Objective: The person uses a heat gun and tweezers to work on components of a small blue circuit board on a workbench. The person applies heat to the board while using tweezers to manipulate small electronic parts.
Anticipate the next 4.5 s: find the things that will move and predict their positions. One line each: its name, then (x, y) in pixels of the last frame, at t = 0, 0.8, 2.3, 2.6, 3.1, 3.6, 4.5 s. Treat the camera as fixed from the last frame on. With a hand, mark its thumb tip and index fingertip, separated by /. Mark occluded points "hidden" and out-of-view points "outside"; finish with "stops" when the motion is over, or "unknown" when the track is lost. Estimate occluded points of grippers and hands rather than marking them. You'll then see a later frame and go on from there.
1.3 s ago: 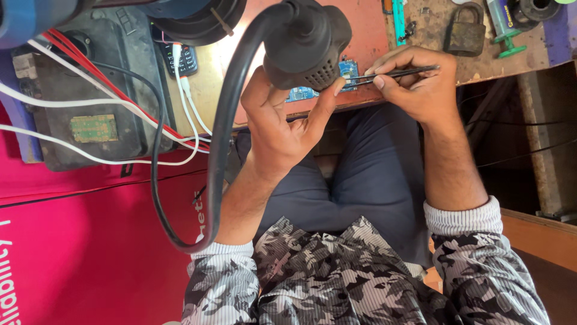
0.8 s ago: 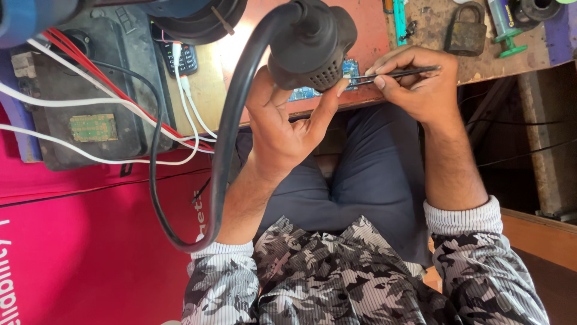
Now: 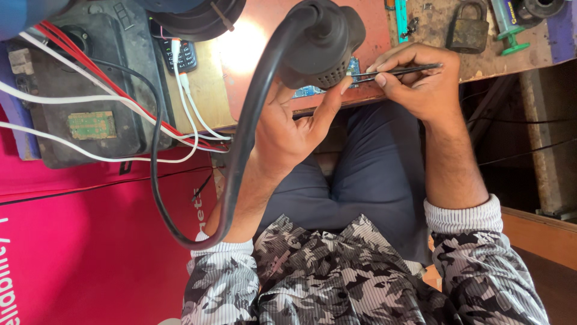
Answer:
left hand: (345, 85)/(318, 64) (347, 85)/(311, 63) (340, 84)/(287, 62) (340, 85)/(289, 63) (339, 84)/(287, 62) (345, 88)/(314, 62) (343, 90)/(330, 68)

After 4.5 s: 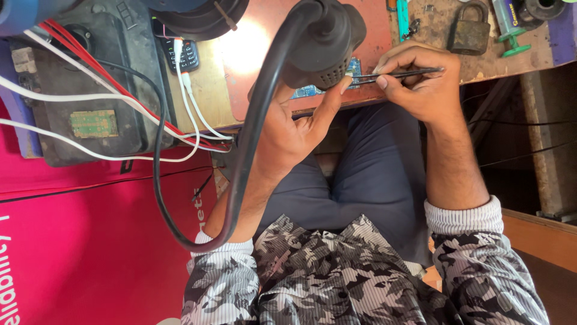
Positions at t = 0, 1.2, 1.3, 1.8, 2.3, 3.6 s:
left hand: (346, 88)/(332, 67) (342, 89)/(308, 68) (344, 85)/(295, 62) (343, 86)/(290, 59) (345, 86)/(316, 65) (347, 84)/(302, 59)

